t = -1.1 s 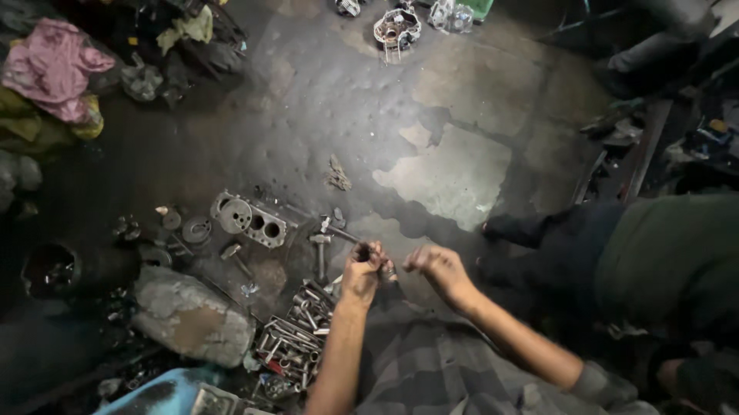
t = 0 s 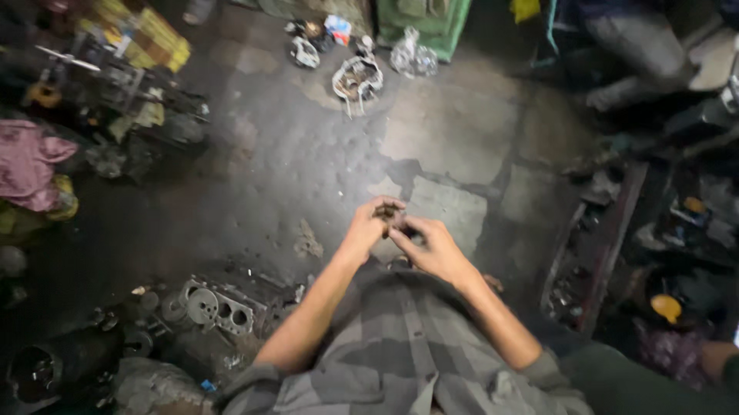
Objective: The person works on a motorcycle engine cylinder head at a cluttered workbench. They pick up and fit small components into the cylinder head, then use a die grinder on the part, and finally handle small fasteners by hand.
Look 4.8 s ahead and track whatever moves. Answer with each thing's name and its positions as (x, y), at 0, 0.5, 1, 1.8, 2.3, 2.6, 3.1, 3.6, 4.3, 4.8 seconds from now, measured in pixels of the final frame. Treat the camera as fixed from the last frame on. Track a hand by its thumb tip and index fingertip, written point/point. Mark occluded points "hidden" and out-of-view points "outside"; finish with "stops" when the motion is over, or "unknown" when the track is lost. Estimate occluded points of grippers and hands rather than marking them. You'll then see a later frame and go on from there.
thin metal rod tool with small fittings: (387, 216) (457, 200) (494, 138) (603, 49) (653, 71) (723, 111) outside outside outside outside
red rubber band: hidden hidden (532, 127) (641, 59) (689, 78) outside outside outside hidden hidden
left hand: (400, 223)/(397, 209) (469, 208)/(473, 197) (507, 123)/(510, 113) (613, 60)/(612, 57) (665, 86)/(680, 78) (718, 133)/outside outside outside outside outside
right hand: (397, 233)/(396, 228) (524, 200)/(502, 178) (563, 132)/(561, 140) (695, 62)/(677, 62) (728, 80)/(714, 80) (729, 134)/(735, 132) outside outside outside outside

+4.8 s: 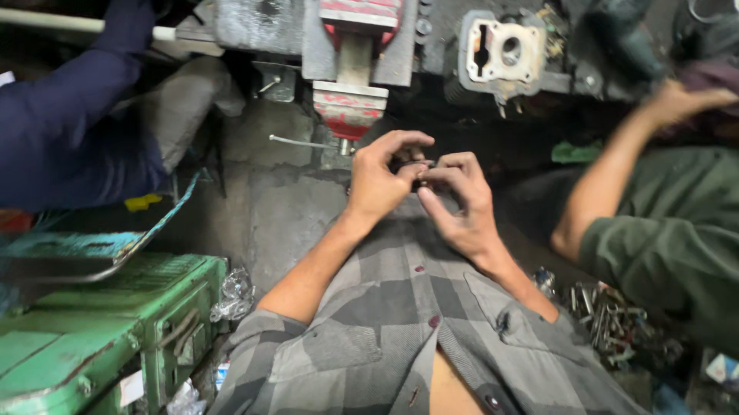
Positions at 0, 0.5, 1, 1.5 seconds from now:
thin metal rod tool with small fittings: (413, 171) (413, 188) (402, 196) (423, 184)
left hand: (420, 166)/(422, 149) (400, 181)/(415, 171) (411, 189)/(410, 179) (424, 186)/(441, 180)
right hand: (427, 193)/(427, 178) (448, 184)/(435, 171) (425, 191)/(425, 191) (446, 176)/(444, 176)

